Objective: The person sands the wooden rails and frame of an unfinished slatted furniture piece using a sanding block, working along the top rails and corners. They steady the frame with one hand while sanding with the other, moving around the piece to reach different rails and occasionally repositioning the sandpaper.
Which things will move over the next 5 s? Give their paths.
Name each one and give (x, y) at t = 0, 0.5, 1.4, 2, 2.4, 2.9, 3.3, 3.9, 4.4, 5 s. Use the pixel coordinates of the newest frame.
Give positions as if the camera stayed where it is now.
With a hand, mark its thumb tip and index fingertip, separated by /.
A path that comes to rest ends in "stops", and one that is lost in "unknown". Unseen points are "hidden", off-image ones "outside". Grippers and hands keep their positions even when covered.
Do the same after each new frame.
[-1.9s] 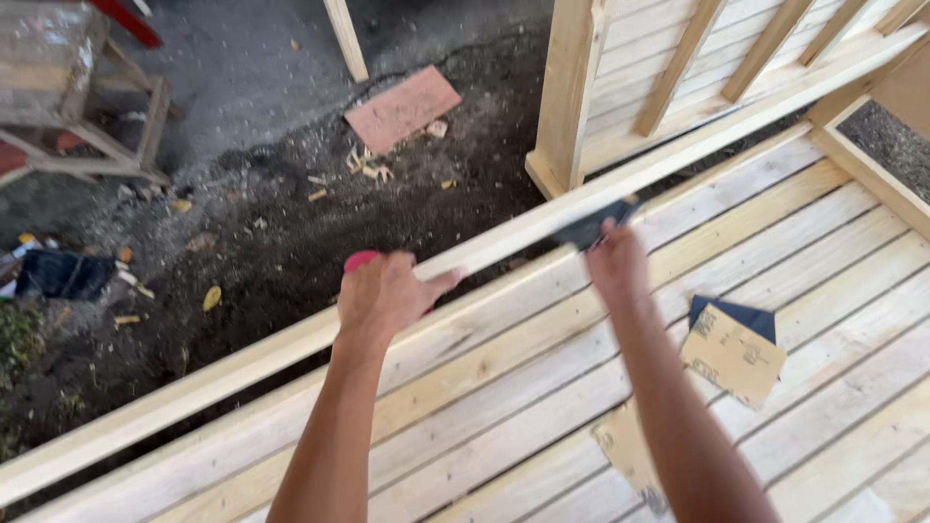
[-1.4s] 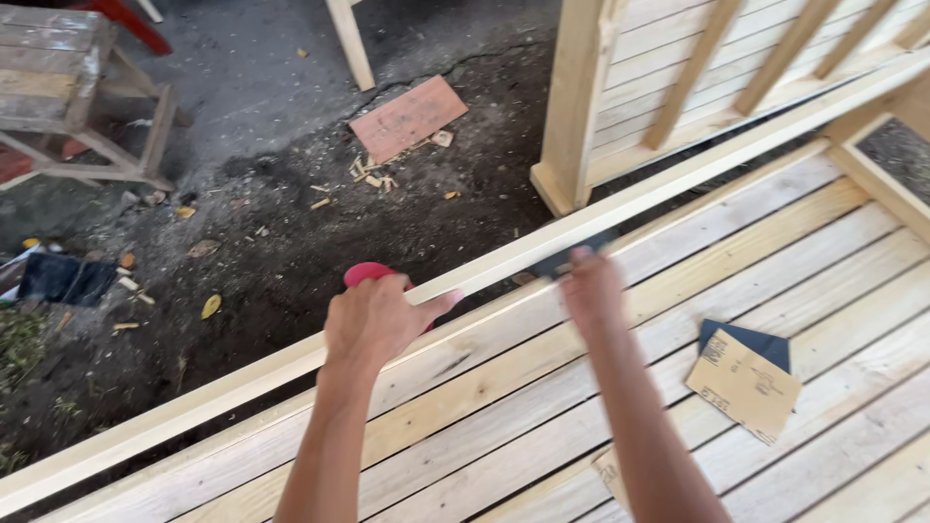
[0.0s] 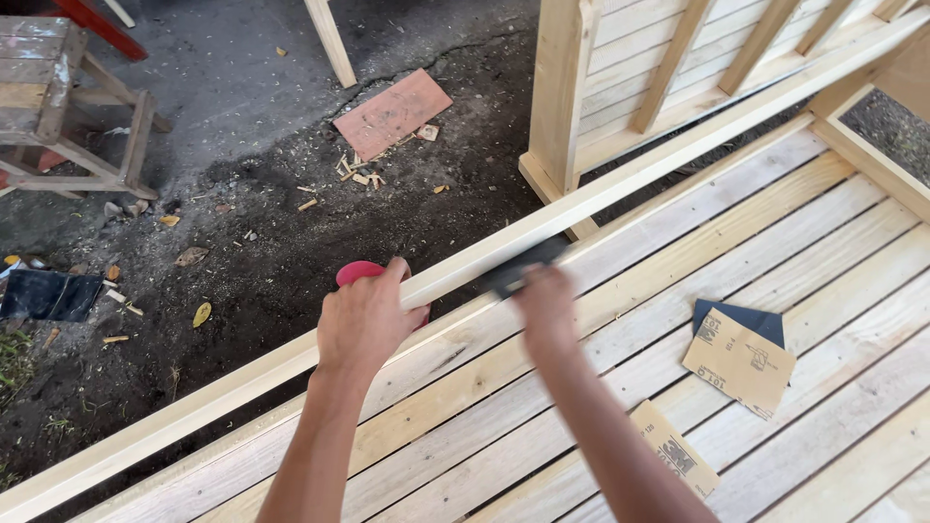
dark folded sandpaper piece: (520, 269) (555, 254) (432, 318) (413, 332) (434, 316) (415, 320) (427, 313) (422, 320) (432, 329) (441, 336)
left hand: (429, 308)/(401, 276) (408, 319)/(401, 272) (388, 281)/(396, 279) (395, 269)/(393, 280) (406, 271)/(403, 284) (403, 273)/(402, 288) (403, 271)/(401, 288) (408, 269)/(404, 285) stops
right hand: (529, 268)/(528, 263) (560, 259)/(560, 253) (446, 306)/(437, 301) (433, 311)/(428, 305) (455, 300)/(449, 300) (426, 311)/(413, 312) (433, 312)/(418, 314) (434, 304)/(422, 306) (447, 316)/(433, 318) (459, 321)/(451, 320)

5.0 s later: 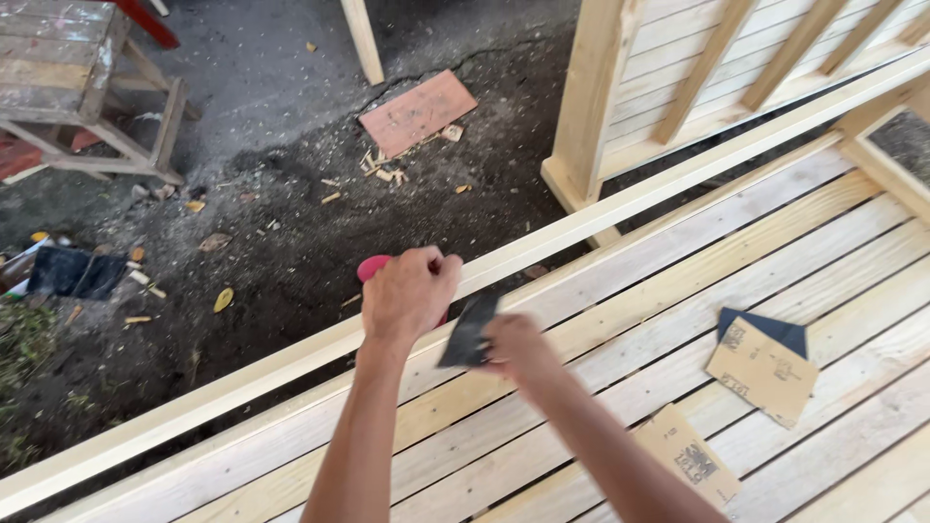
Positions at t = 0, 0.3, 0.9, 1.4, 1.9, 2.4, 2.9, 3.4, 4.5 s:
dark folded sandpaper piece: (469, 331) (559, 263) (562, 256) (594, 222) (607, 213) (606, 207) (626, 217) (624, 215) (716, 258)
left hand: (451, 261)/(443, 278) (451, 261)/(443, 281) (448, 253)/(437, 281) (443, 248)/(431, 282) (441, 248)/(430, 280) (437, 248)/(429, 279) (437, 249)/(425, 283) (432, 260)/(422, 289) (444, 250)/(431, 275)
right hand: (488, 318)/(479, 316) (569, 248)/(564, 244) (566, 251)/(565, 240) (591, 225)/(592, 211) (601, 222)/(599, 201) (603, 220)/(603, 195) (618, 220)/(626, 202) (627, 216)/(629, 202) (706, 251)/(708, 249)

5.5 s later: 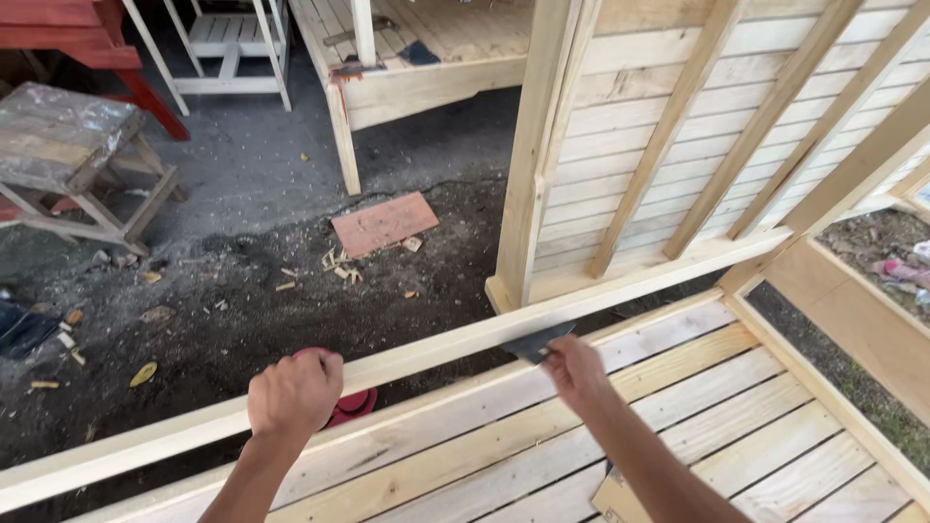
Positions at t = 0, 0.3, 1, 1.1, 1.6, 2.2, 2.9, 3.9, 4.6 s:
dark folded sandpaper piece: (538, 343) (540, 343) (538, 342) (557, 335) (492, 363) (237, 453) (94, 484) (94, 482) (127, 468)
left hand: (325, 353)/(316, 380) (325, 352)/(315, 378) (324, 352)/(317, 378) (323, 353)/(314, 381) (327, 351)/(325, 365) (188, 456)/(220, 454) (81, 479)/(101, 461) (68, 494)/(81, 469) (103, 482)/(124, 462)
right hand: (554, 333)/(557, 333) (551, 332)/(557, 328) (553, 336)/(552, 328) (566, 330)/(566, 322) (508, 360)/(496, 347) (260, 440)/(244, 421) (116, 420)/(189, 411) (136, 416)/(199, 393) (137, 414)/(199, 395)

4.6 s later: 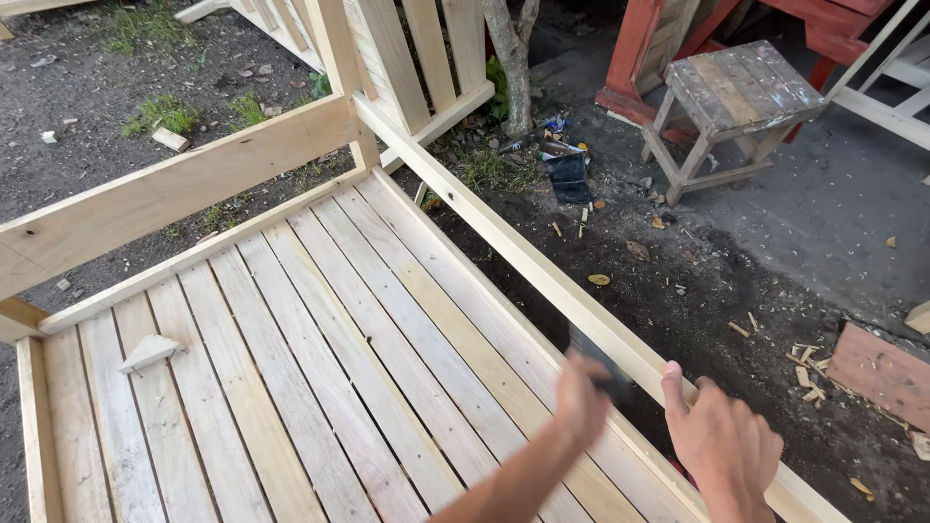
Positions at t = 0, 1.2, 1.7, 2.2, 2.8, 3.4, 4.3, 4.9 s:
dark folded sandpaper piece: (599, 366) (610, 372) (683, 429) (698, 460) outside outside outside outside
left hand: (583, 357)/(601, 361) (601, 367)/(618, 365) (665, 395)/(677, 394) (706, 460)/(698, 444) outside/(793, 505) outside outside outside
right hand: (674, 370)/(697, 393) (720, 423)/(726, 404) unknown

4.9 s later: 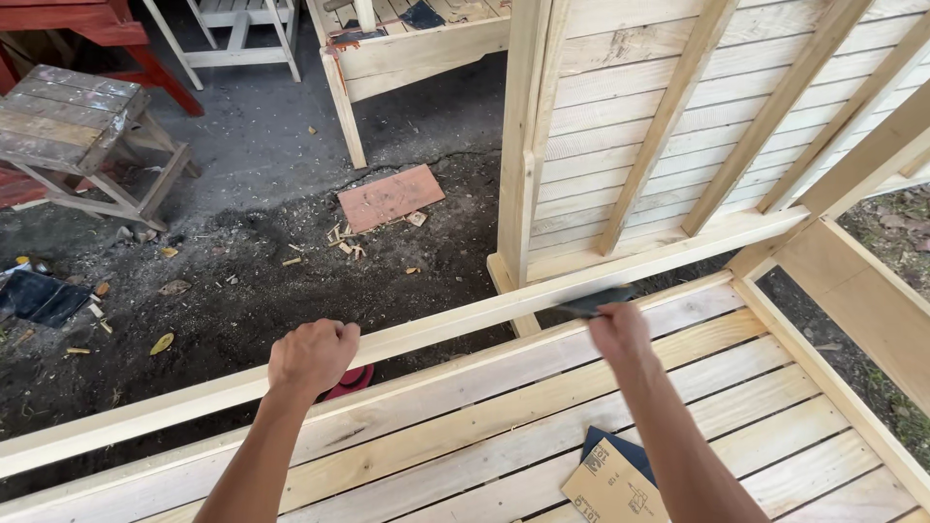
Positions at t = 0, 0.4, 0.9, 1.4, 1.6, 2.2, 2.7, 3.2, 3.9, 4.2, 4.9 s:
dark folded sandpaper piece: (596, 302) (593, 307) (605, 304) (643, 294) (649, 278) (627, 295) (627, 293) (642, 286) (678, 273) (684, 272) (687, 275)
left hand: (348, 328)/(345, 346) (345, 328)/(344, 344) (358, 323)/(354, 339) (483, 290)/(463, 313) (481, 292)/(469, 330) (479, 295)/(468, 336) (479, 296)/(467, 338) (474, 298)/(459, 340) (460, 303)/(448, 348) (453, 307)/(443, 347) (449, 311)/(437, 336)
right hand: (599, 298)/(599, 281) (604, 303)/(600, 293) (612, 300)/(610, 277) (648, 290)/(650, 273) (642, 278)/(643, 264) (644, 284)/(642, 272) (630, 285)/(632, 269) (644, 282)/(646, 266) (659, 272)/(676, 259) (676, 282)/(696, 262) (678, 272)/(691, 250)

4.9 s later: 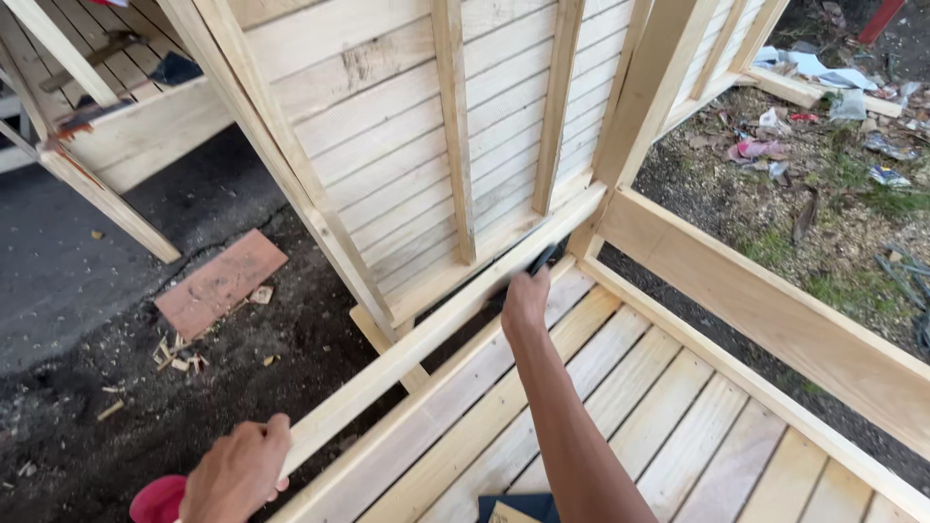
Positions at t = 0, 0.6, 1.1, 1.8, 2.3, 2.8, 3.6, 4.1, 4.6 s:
dark folded sandpaper piece: (526, 273) (521, 283) (548, 263) (525, 296) (539, 283) (563, 271) (560, 243) stops
left hand: (274, 429)/(272, 462) (449, 291)/(441, 337) (442, 301)/(436, 347) (440, 303)/(436, 353) (433, 308)/(426, 353) (439, 307)/(436, 353) (449, 306)/(447, 345) stops
right hand: (516, 274)/(521, 246) (502, 294)/(506, 265) (528, 288)/(557, 261) (546, 283)/(530, 281) (560, 263)/(543, 268) (580, 270)/(572, 267) (585, 247)/(572, 238) (583, 244)/(566, 241) (582, 244)/(564, 231)

